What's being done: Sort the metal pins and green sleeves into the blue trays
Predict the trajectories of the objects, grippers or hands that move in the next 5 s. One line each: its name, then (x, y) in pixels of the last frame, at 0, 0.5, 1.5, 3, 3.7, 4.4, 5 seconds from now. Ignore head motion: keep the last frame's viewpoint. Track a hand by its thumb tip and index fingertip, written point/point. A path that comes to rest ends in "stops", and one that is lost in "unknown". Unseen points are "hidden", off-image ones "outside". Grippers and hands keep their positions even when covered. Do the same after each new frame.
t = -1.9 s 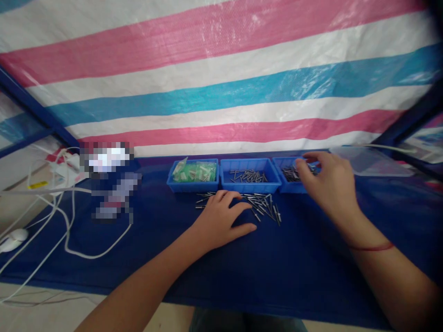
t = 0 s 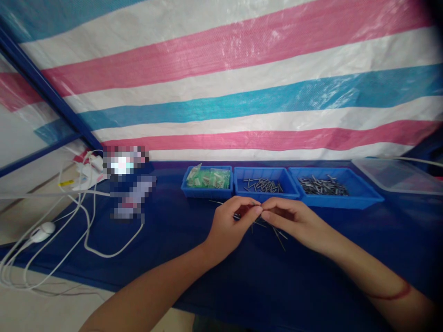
left hand: (259, 211)/(259, 208) (258, 209)/(260, 207) (272, 240)/(276, 239) (268, 220)/(264, 217) (268, 237)/(269, 229) (262, 216)/(266, 217) (262, 213)/(265, 212)
right hand: (263, 216)/(259, 219) (266, 209)/(264, 209) (290, 196)/(285, 196) (266, 213)/(263, 215) (321, 177)/(325, 177) (259, 229)/(257, 233) (265, 220)/(258, 217)

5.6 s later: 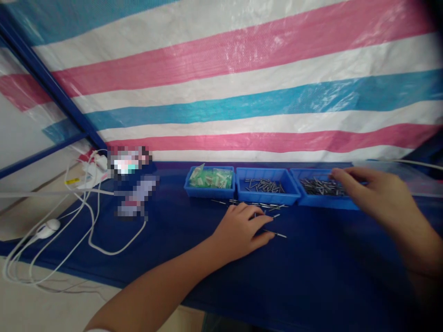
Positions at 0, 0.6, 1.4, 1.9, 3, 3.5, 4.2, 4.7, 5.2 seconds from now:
metal pin: hidden hidden hidden hidden hidden hidden (264, 223) (263, 218) (261, 207)
left hand: (274, 236)/(273, 222) (262, 222)/(270, 216) (263, 210)/(265, 208) (262, 203)/(262, 200) (267, 210)/(271, 201) (276, 221)/(272, 222) (256, 232)/(245, 211) (263, 227)/(259, 212) (264, 211)/(262, 209)

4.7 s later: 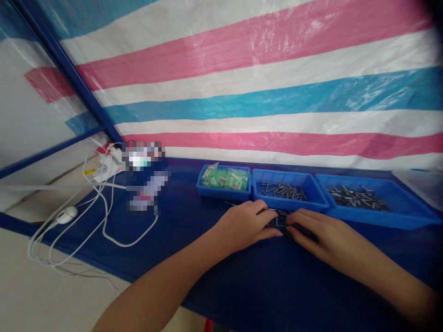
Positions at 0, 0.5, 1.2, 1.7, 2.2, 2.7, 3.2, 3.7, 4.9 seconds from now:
metal pin: (282, 226) (283, 215) (287, 215) hidden hidden hidden hidden hidden hidden
metal pin: hidden hidden (322, 251) (322, 251) (298, 237) (296, 238) (287, 222) (288, 220) hidden
left hand: (283, 237)/(278, 219) (287, 220)/(283, 216) (283, 218)/(287, 216) (278, 222)/(277, 223) (294, 261)/(294, 236) (290, 251)/(291, 235) (288, 224)/(286, 223) (287, 225)/(288, 223) (269, 212)/(273, 212)
right hand: (289, 231)/(285, 231) (288, 227)/(278, 218) (298, 224)/(294, 219) (371, 180)/(366, 184) (302, 242)/(304, 246) (309, 243)/(308, 249) (289, 227)/(279, 224) (288, 226)/(282, 222) (276, 242)/(268, 224)

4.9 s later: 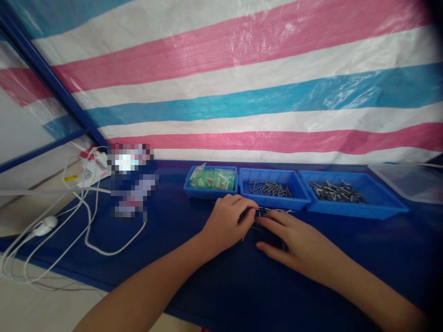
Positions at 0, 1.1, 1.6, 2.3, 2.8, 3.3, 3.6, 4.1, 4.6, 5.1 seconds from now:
metal pin: hidden (264, 212) (266, 214) (323, 170) hidden hidden hidden hidden hidden hidden
left hand: (253, 211)/(258, 212) (263, 218)/(264, 218) (269, 222)/(269, 223) (259, 214)/(262, 215) (270, 237)/(267, 236) (268, 222)/(269, 218) (269, 220)/(269, 220) (263, 214)/(265, 213) (267, 231)/(269, 223) (270, 244)/(271, 233)
right hand: (261, 241)/(253, 224) (273, 214)/(270, 219) (271, 217)/(266, 216) (328, 183)/(328, 184) (287, 206)/(283, 203) (271, 224)/(267, 228) (267, 226)/(267, 235) (282, 211)/(280, 214) (325, 182)/(324, 183) (296, 198)/(295, 200)

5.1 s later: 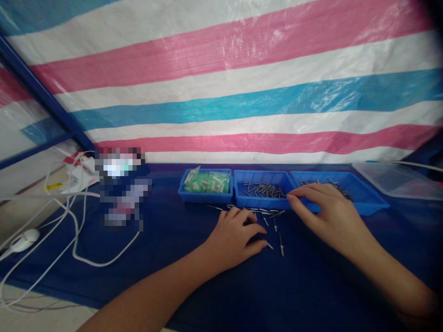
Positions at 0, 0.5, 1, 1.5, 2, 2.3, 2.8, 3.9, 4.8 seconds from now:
metal pin: hidden hidden (261, 223) (262, 213) hidden hidden hidden hidden hidden
left hand: (268, 246)/(267, 235) (262, 231)/(261, 230) (260, 221)/(264, 206) (257, 215)/(259, 216) (261, 232)/(261, 223) (256, 228)/(257, 227) (256, 229)/(253, 227) (258, 214)/(257, 213) (288, 267)/(288, 257)
right hand: (291, 199)/(289, 200) (274, 221)/(270, 225) (265, 224)/(264, 235) (266, 218)/(264, 220) (314, 184)/(318, 185) (294, 198)/(292, 195) (261, 227)/(258, 229) (266, 220)/(262, 225) (316, 187)/(311, 186)

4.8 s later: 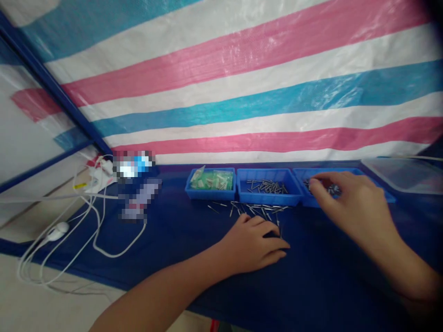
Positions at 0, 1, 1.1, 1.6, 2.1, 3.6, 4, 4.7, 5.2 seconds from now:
left hand: (288, 257)/(289, 249) (264, 215)/(271, 211) (265, 216)/(270, 213) (267, 216)/(264, 216) (267, 228)/(266, 217) (259, 223)/(268, 219) (253, 212)/(264, 208) (259, 207)/(261, 210) (262, 212)/(264, 213)
right hand: (315, 182)/(312, 182) (268, 210)/(268, 212) (269, 208)/(269, 210) (269, 212)/(267, 212) (322, 176)/(329, 174) (284, 199)/(281, 199) (267, 218)/(265, 222) (269, 213)/(265, 216) (272, 212)/(271, 211)

